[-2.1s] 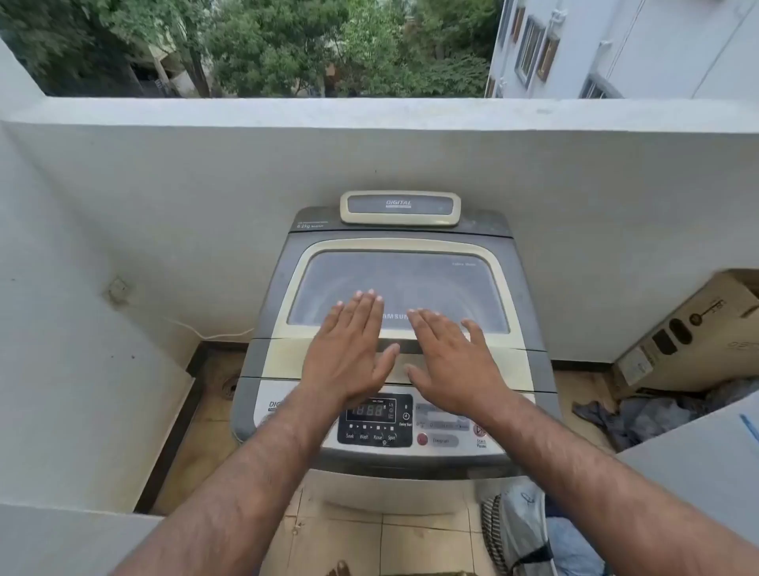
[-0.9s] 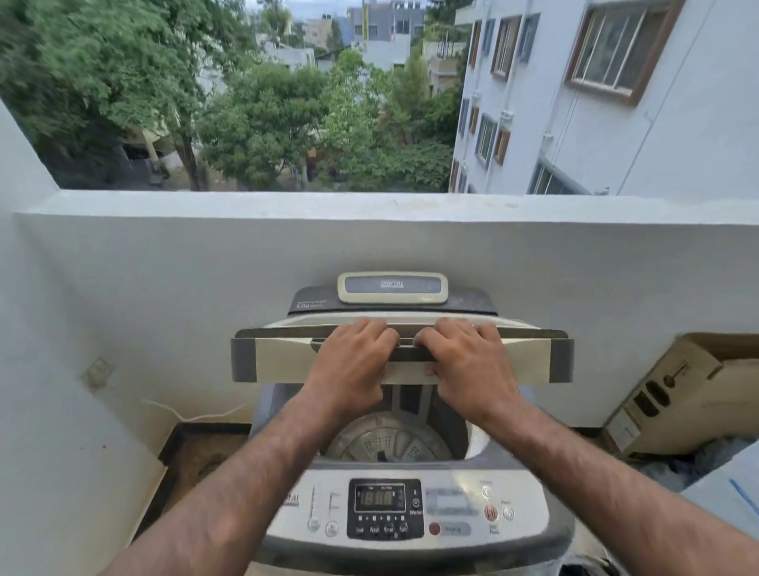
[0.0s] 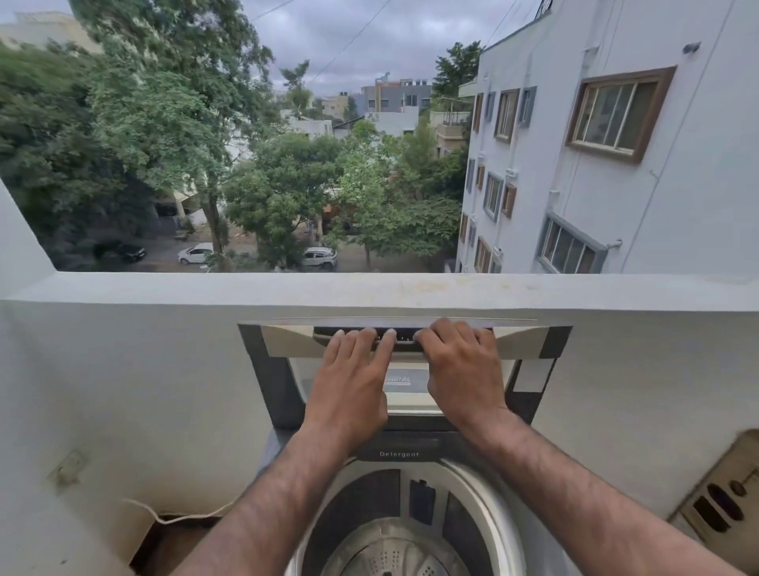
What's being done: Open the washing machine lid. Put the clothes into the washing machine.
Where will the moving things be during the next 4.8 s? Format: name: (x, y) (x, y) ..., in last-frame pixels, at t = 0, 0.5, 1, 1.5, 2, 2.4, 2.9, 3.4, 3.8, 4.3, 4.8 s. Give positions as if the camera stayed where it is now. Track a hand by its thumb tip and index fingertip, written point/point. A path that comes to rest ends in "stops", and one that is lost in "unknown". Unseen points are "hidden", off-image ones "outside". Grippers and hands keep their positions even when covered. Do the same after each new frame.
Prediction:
washing machine lid: (403, 378) (402, 373) (393, 362) stops
left hand: (370, 394)/(384, 335) (378, 372)/(386, 309) (366, 400)/(377, 332) (482, 544)/(504, 463) outside outside outside outside outside outside outside
right hand: (447, 363)/(425, 344) (435, 368)/(422, 326) (443, 396)/(426, 337) (565, 574)/(553, 484) outside outside outside outside outside outside outside

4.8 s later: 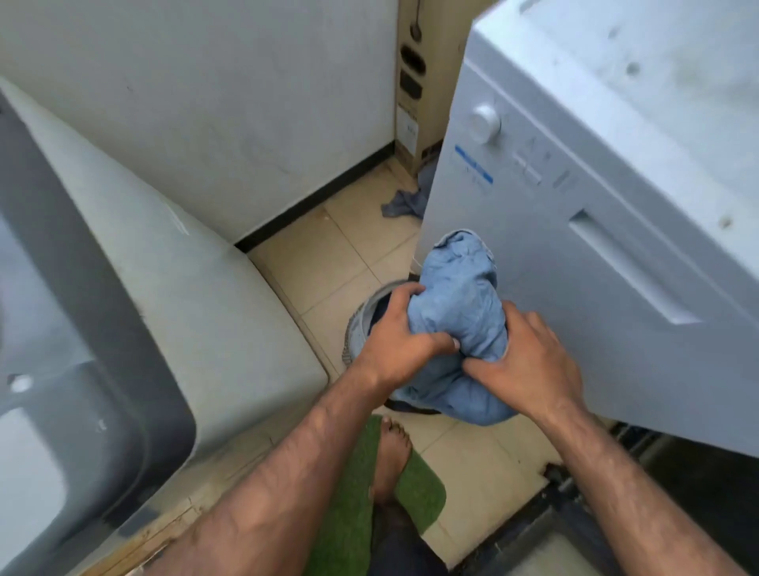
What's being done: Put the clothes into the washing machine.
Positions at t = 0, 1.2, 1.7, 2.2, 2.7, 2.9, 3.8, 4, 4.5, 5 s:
light blue garment: (460, 323) hidden hidden outside outside outside outside stops

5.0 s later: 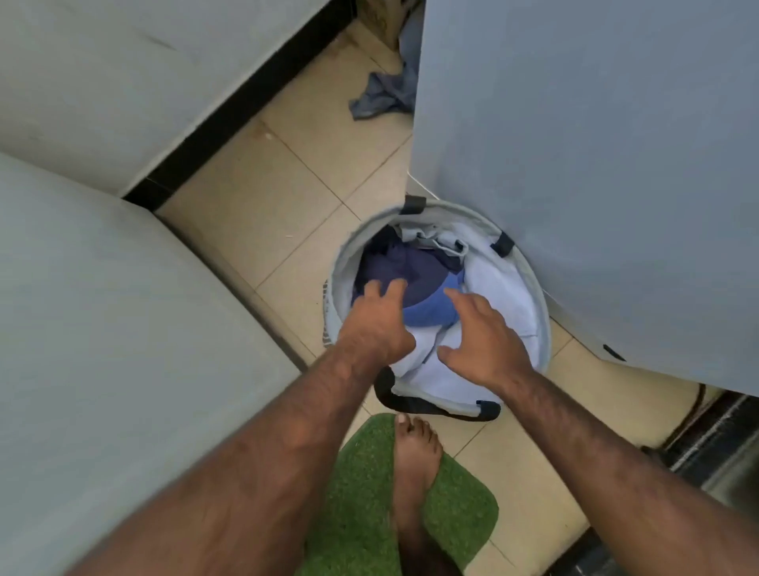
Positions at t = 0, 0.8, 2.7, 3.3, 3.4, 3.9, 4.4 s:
left hand: (397, 337)/(400, 285) (402, 308)/(390, 259) unknown
right hand: (438, 347)/(449, 286) (420, 302)/(417, 265) unknown

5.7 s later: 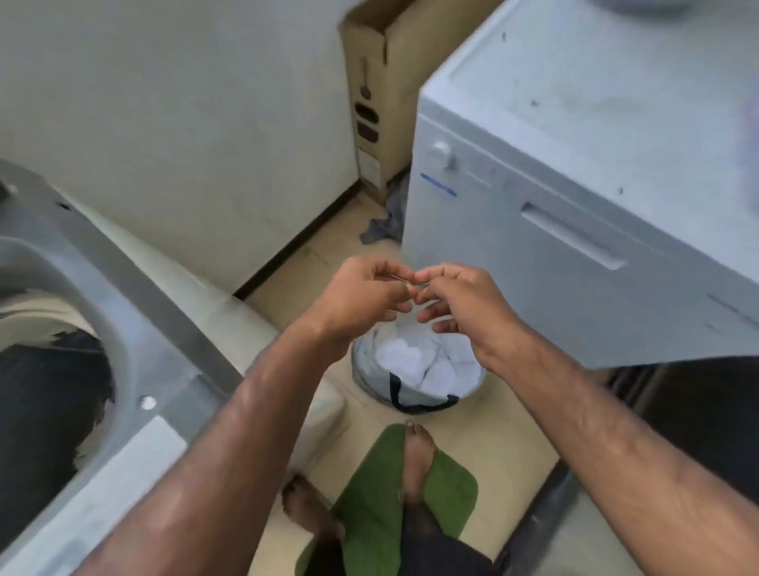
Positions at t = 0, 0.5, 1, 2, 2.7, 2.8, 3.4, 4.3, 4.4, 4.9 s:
white garment: (403, 356) (403, 356) (398, 360) (418, 345) (411, 302) (364, 292) outside (63, 413) (79, 407) (137, 418)
left hand: (410, 294)/(414, 284) (418, 371)/(408, 349) (399, 373)/(392, 351) (424, 348)/(414, 330) (402, 329)/(374, 252) (329, 341)/(302, 250) outside outside outside outside
right hand: (430, 294)/(411, 284) (427, 369)/(428, 349) (402, 393)/(406, 350) (427, 360)/(436, 330) (436, 356)/(435, 242) (377, 371)/(372, 225) outside outside outside outside

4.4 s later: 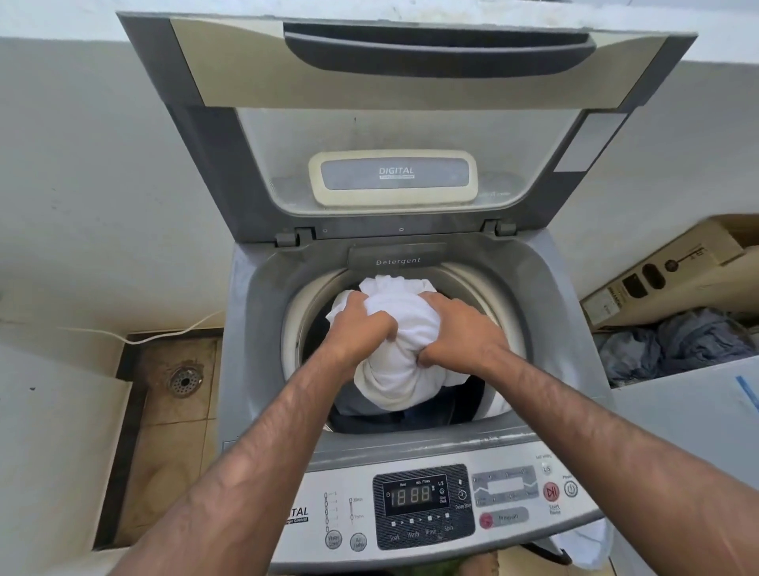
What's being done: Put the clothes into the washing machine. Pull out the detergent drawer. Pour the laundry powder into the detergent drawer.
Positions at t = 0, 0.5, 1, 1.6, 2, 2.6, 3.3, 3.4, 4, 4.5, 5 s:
white garment: (398, 338) (396, 367) stops
grey detergent drawer: (397, 257) (397, 257) (397, 257) (398, 256) (400, 268) stops
left hand: (396, 331)/(379, 306) (377, 286)/(374, 294) (354, 267)/(367, 276) (360, 238)/(378, 253) (362, 244)/(378, 264) (363, 263)/(380, 281) (383, 295)/(380, 310) (393, 298)/(387, 307) (556, 322)/(556, 277) outside outside
right hand: (419, 361)/(413, 306) (405, 334)/(428, 282) (449, 254)/(425, 269) (440, 235)/(412, 253) (440, 240)/(414, 262) (441, 258)/(415, 277) (437, 280)/(423, 299) (442, 281)/(431, 298) (561, 317)/(561, 286) outside outside

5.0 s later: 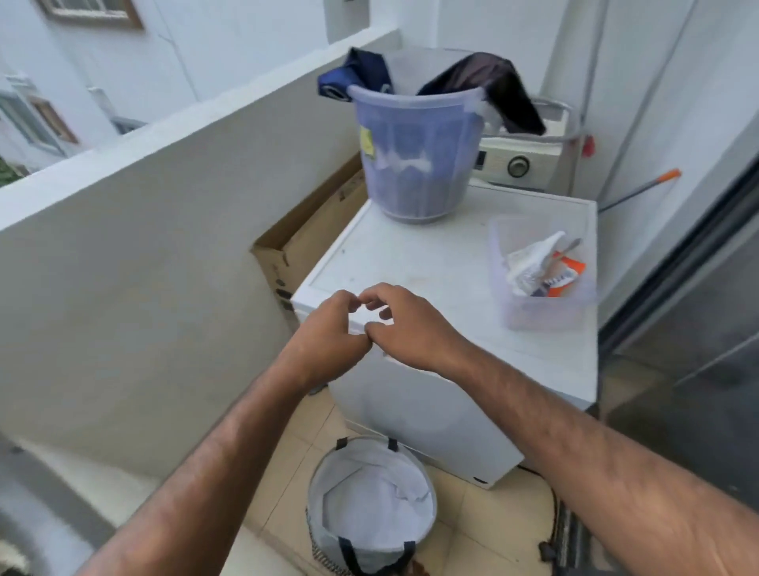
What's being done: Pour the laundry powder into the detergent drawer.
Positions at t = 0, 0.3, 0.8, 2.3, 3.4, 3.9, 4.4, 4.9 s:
orange and white laundry powder packet: (543, 268) (543, 268) (543, 268) (540, 247) outside outside outside outside
small spoon: (570, 247) (570, 247) (570, 247) (574, 227) outside outside outside outside
left hand: (366, 332)/(360, 299) (494, 300)/(489, 275) (567, 283)/(565, 255) (520, 207)/(524, 223) outside outside outside outside
right hand: (371, 326)/(359, 298) (501, 295)/(492, 269) (582, 273)/(570, 248) (583, 210)/(572, 215) (3, 402)/outside outside outside outside

